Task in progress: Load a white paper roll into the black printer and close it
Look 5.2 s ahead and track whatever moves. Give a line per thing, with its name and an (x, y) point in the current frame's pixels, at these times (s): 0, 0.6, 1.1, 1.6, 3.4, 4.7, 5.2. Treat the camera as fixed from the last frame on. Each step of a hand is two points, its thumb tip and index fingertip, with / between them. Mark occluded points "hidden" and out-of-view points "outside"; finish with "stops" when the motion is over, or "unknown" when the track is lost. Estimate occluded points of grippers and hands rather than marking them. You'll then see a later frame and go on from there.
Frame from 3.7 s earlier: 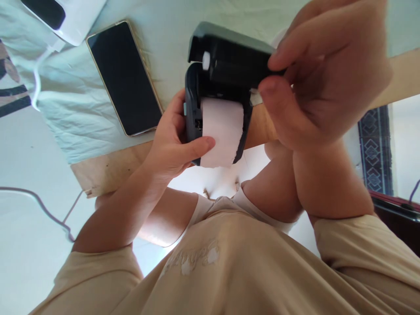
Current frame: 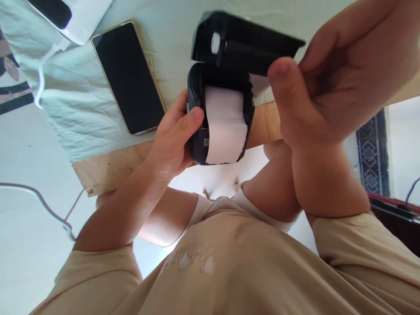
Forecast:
black portable printer: (220, 107) (221, 110) (227, 112) (229, 113) hidden (213, 104) (214, 104)
white paper roll with wide black core: (225, 114) (225, 123) (294, 83) (367, 42) (334, 29) stops
white paper roll with narrow core: (260, 83) (260, 83) hidden hidden (265, 58) (291, 57) (268, 75)
left hand: (201, 98)/(214, 93) (207, 103)/(223, 96) (207, 104)/(225, 96) (209, 106)/(224, 94) unknown

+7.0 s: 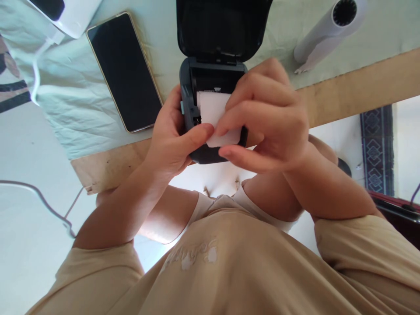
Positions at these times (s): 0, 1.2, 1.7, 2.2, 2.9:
white paper roll with narrow core: (218, 114) (224, 123) (223, 124) (223, 135) (223, 149)
left hand: (208, 120)/(202, 102) (215, 144)/(194, 78) (209, 145)/(190, 91) (207, 161)/(171, 55) (191, 128)/(178, 50)

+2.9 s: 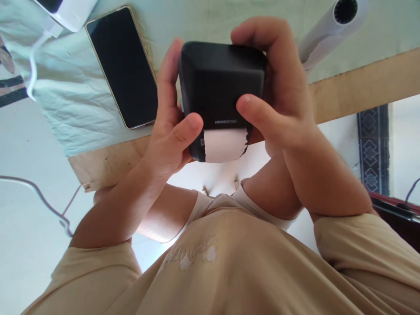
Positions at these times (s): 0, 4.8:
white paper roll with narrow core: (224, 144) (270, 67)
left hand: (193, 121)/(180, 43) (194, 86)/(213, 93)

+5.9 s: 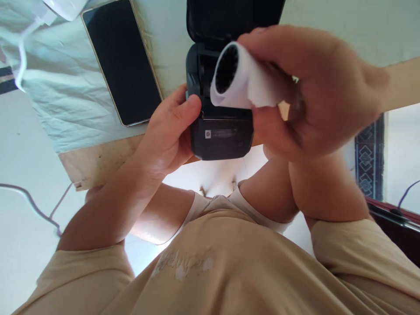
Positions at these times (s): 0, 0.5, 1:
black portable printer: (220, 109) (220, 106) (220, 100)
white paper roll with wide black core: (246, 79) (224, 82) (218, 96)
left hand: (198, 91)/(211, 92) (203, 92)/(215, 91) (190, 76)/(213, 95)
right hand: (260, 90)/(249, 40) (239, 97)/(234, 100) (225, 111)/(231, 111)

